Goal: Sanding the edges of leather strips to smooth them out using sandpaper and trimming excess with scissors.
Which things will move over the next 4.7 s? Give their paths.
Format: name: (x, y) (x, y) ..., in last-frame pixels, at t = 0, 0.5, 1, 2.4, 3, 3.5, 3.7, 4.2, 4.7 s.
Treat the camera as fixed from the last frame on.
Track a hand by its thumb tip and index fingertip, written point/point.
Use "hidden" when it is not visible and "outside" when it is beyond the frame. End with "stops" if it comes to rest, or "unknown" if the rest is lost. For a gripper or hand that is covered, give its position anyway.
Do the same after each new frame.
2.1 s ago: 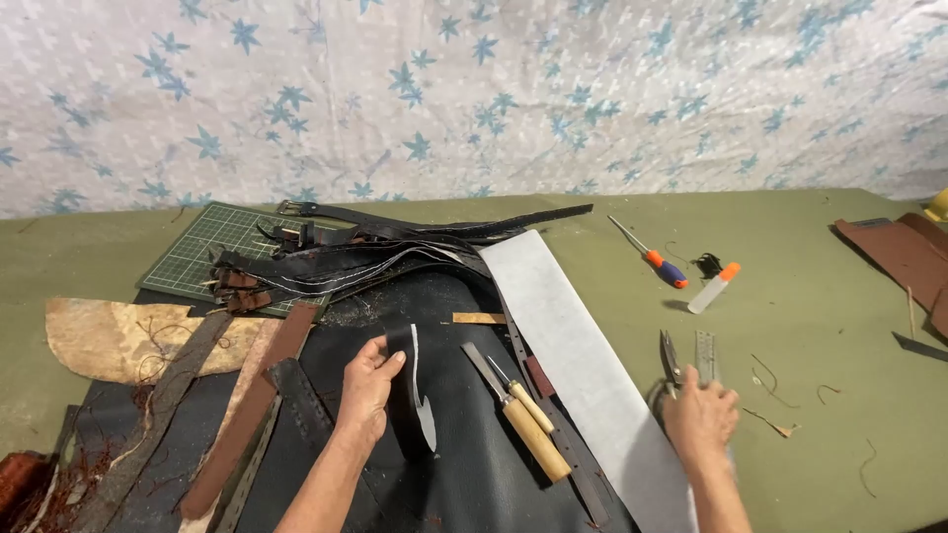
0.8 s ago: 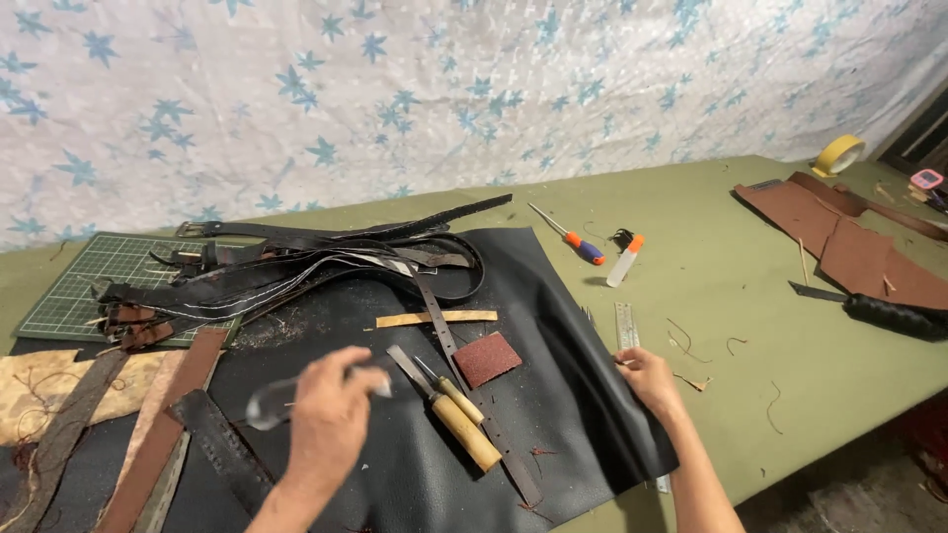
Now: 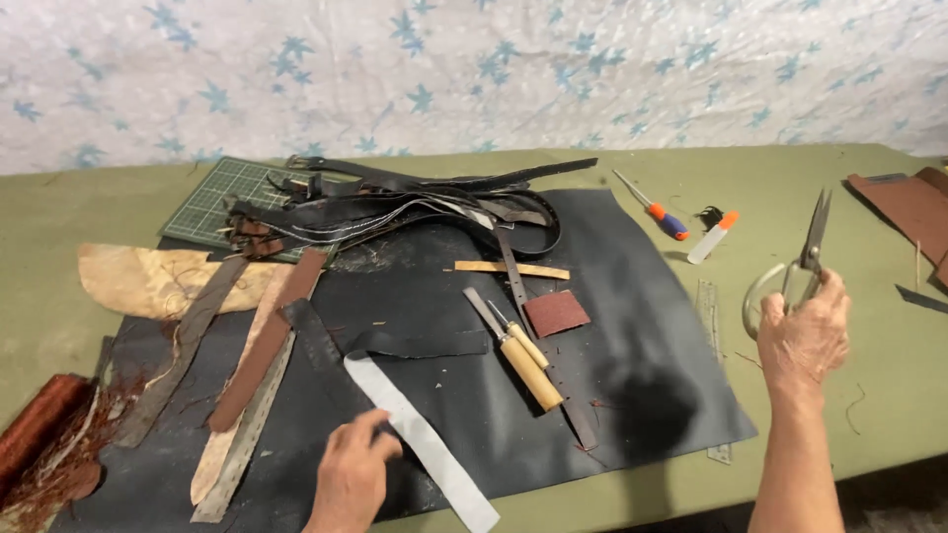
black leather strip with white backing: (382, 388) (388, 395) (424, 430) (418, 379) (414, 381) (414, 381) (414, 381) (423, 352) (409, 357)
large metal scissors: (800, 269) (595, 346) (594, 351) (594, 351) (594, 351) (594, 351) (594, 351) (606, 356) (630, 371)
wooden-handled chisel and awl: (523, 358) (523, 358) (523, 358) (523, 358) (512, 343) (513, 344) (512, 342) (527, 358) (527, 358)
bunch of brown, tan and black leather offcuts: (264, 370) (264, 370) (264, 370) (264, 370) (260, 372) (212, 379) stops
left hand: (375, 451)/(391, 453) (374, 383)/(377, 352) (421, 357)/(431, 351) (372, 463)/(386, 461) (363, 378)/(324, 352) (263, 381)/(270, 364) (305, 388)/(297, 362) (441, 294)/(434, 273) (425, 290)/(404, 259)
right hand: (786, 304)/(823, 277) (597, 371)/(614, 344) (474, 352)/(435, 379) (508, 313)/(515, 295) (512, 368)/(514, 333) (510, 367)/(518, 334) (506, 363)/(518, 332) (590, 347)/(600, 326) (582, 331)/(595, 311)

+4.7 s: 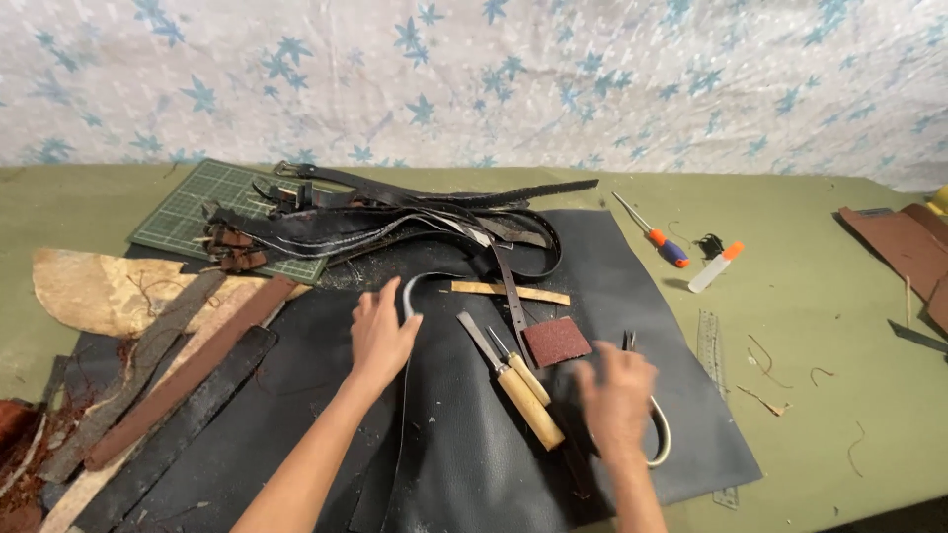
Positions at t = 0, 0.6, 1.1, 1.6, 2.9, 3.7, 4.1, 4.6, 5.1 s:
black leather strip with white backing: (397, 388) (406, 411) (412, 410) (328, 378) (193, 302) (208, 241) (231, 240) (239, 230) (205, 272)
reddish-brown sandpaper: (555, 341) (555, 341) (555, 341) (538, 342) (432, 338) (431, 390) (407, 358) (156, 456) (268, 478)
wooden-handled chisel and awl: (521, 391) (536, 373) (603, 341) (614, 366) stops
left hand: (418, 315)/(396, 280) (406, 476)/(374, 455) (393, 483)/(380, 456) (285, 420)/(280, 413) (167, 345)/(166, 349) (142, 247)/(158, 254) (175, 246)/(185, 255) (186, 238)/(190, 255) (147, 308)/(160, 309)
right hand: (583, 365)/(597, 344) (537, 403)/(544, 361) (593, 361)/(609, 326) (563, 351)/(546, 324) (455, 350)/(456, 357) (443, 421)/(444, 404) (434, 380)/(431, 384) (178, 474)/(183, 463) (304, 486)/(302, 492)

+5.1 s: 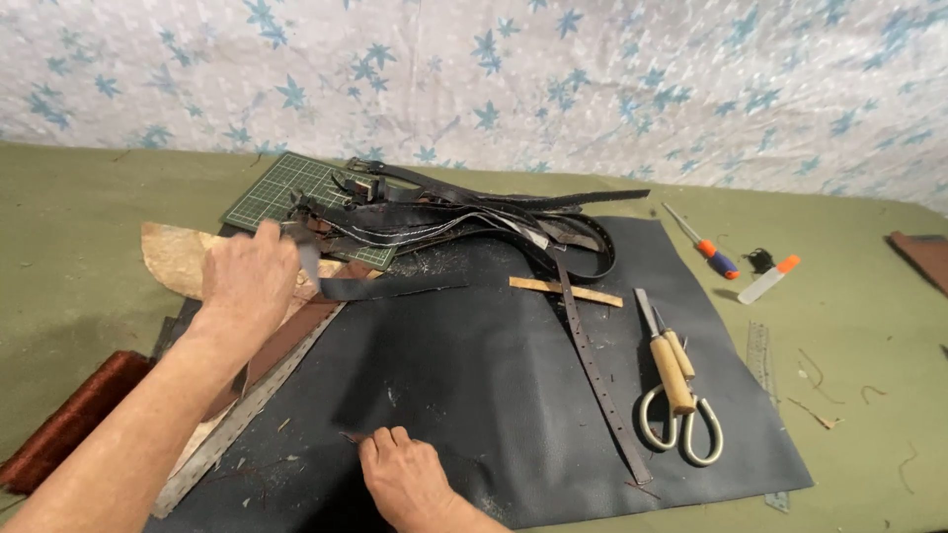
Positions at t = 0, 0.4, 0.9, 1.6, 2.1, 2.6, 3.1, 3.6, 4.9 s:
black leather strip with white backing: (307, 249) (349, 251) (467, 256) (500, 412) (460, 442) (452, 438) (445, 429) (492, 401) (492, 392)
reddish-brown sandpaper: (355, 438) (453, 402) (520, 378) (616, 353) (510, 417) (543, 390) (573, 388) (561, 377) (525, 379)
left hand: (259, 277)/(270, 279) (310, 254)/(320, 259) (428, 254)/(454, 243) (436, 502)/(467, 452) (426, 454)/(420, 400) (400, 448)/(410, 423) (379, 436)/(382, 405) (492, 410)/(477, 400) (500, 396)/(495, 381)
right hand: (378, 453)/(376, 458) (473, 381)/(462, 393) (517, 361)/(505, 352) (639, 346)/(620, 346) (515, 422)/(511, 402) (548, 398)/(547, 381) (576, 385)/(590, 373) (563, 380)/(572, 362) (530, 377)/(516, 365)

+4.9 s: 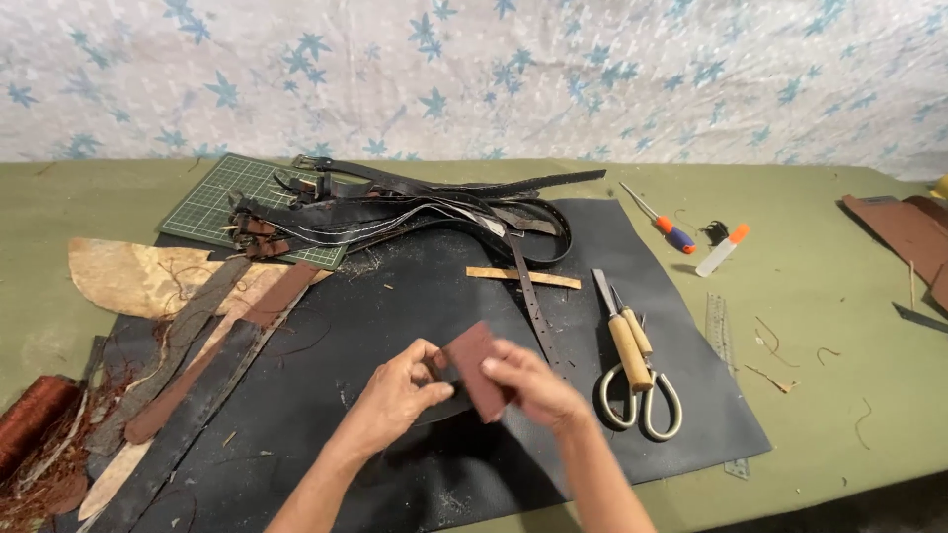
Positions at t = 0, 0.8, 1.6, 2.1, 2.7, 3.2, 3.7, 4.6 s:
black leather strip with white backing: (441, 385) (526, 360) (474, 375) (482, 369) (479, 363) (464, 332) (510, 353) (439, 387)
reddish-brown sandpaper: (478, 369) (568, 293) (545, 293) (554, 351) (555, 311) (556, 292) (384, 410) (494, 365)
left hand: (449, 389)/(444, 374) (512, 375)/(498, 371) (405, 402)/(391, 422) (390, 423)/(378, 445) (388, 421)/(371, 445) (365, 408)/(382, 390) (348, 408)/(345, 379) (286, 440)/(269, 403)
right hand: (482, 367)/(469, 356) (573, 290)/(600, 303) (552, 296)/(558, 289) (559, 352)/(565, 355) (558, 305)/(573, 323) (561, 289)/(556, 289) (391, 407)/(405, 413) (498, 359)/(504, 347)

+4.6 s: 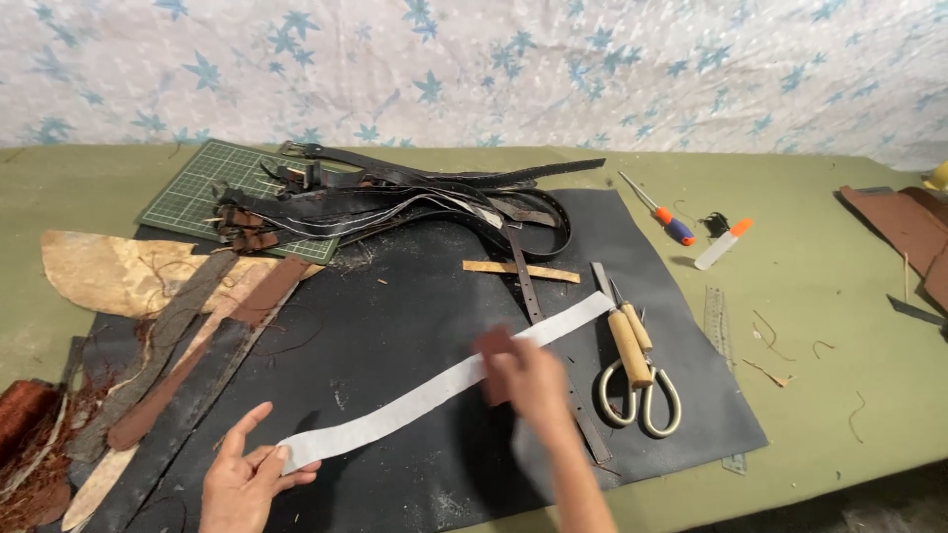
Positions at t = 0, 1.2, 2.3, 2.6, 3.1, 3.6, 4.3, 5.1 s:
black leather strip with white backing: (441, 388) (446, 393) (376, 451) (358, 460) (348, 465) (353, 457) (432, 434) (477, 460)
large metal scissors: (638, 386) (638, 386) (638, 386) (638, 386) (638, 386) (647, 384) (700, 394) (539, 451)
reddish-brown sandpaper: (496, 363) (496, 379) (512, 370) (483, 374) (533, 349) stops
left hand: (285, 446)/(266, 406) (458, 406)/(447, 395) (353, 450)/(346, 475) (330, 460)/(324, 480) (471, 400)/(456, 380) (478, 402)/(479, 363) (479, 347)/(481, 347) (491, 363)/(488, 372)
right hand: (501, 358)/(506, 345) (498, 375)/(499, 376) (519, 366)/(520, 362) (489, 371)/(490, 362) (606, 337)/(610, 325) (635, 397)/(670, 374) (688, 424)/(732, 389) (522, 489)/(508, 409)

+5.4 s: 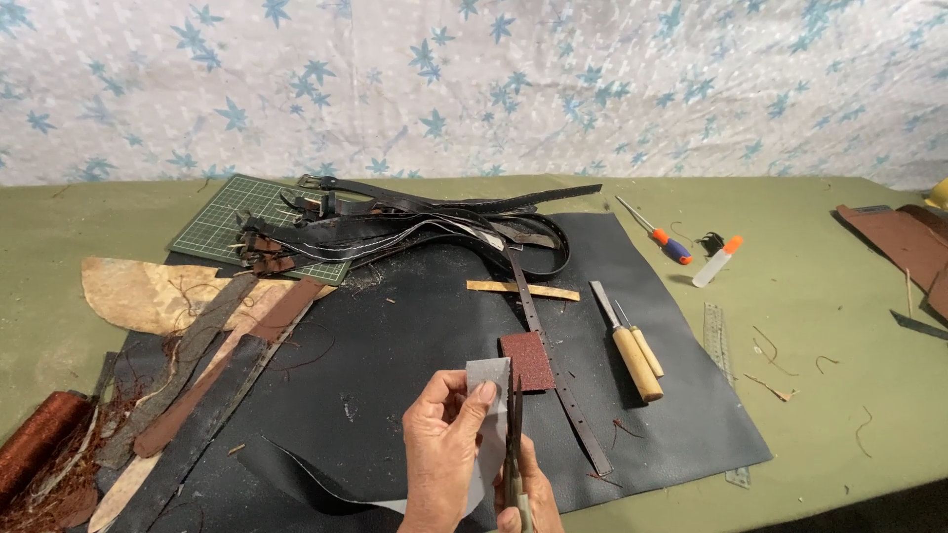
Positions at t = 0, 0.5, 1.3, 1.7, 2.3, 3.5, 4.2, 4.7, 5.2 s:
black leather strip with white backing: (486, 452) (498, 471) (509, 491) (511, 490) (507, 490) (514, 485) (521, 491) (513, 492) (507, 497)
large metal scissors: (514, 447) (524, 477) (530, 499) (531, 497) (526, 500) (531, 476) (539, 469) stops
left hand: (489, 385)/(492, 389) (500, 407)/(502, 411) (510, 432)/(511, 434) (513, 433)/(512, 434) (510, 430)/(511, 443) (515, 429)/(517, 443) (525, 437)/(526, 449) stops
right hand: (504, 506)/(502, 432) (506, 518)/(502, 442) outside/(519, 455) outside/(512, 464) outside/(498, 475) (522, 524)/(501, 463) (538, 532)/(517, 444) (523, 520)/(510, 465) (536, 518)/(519, 446)

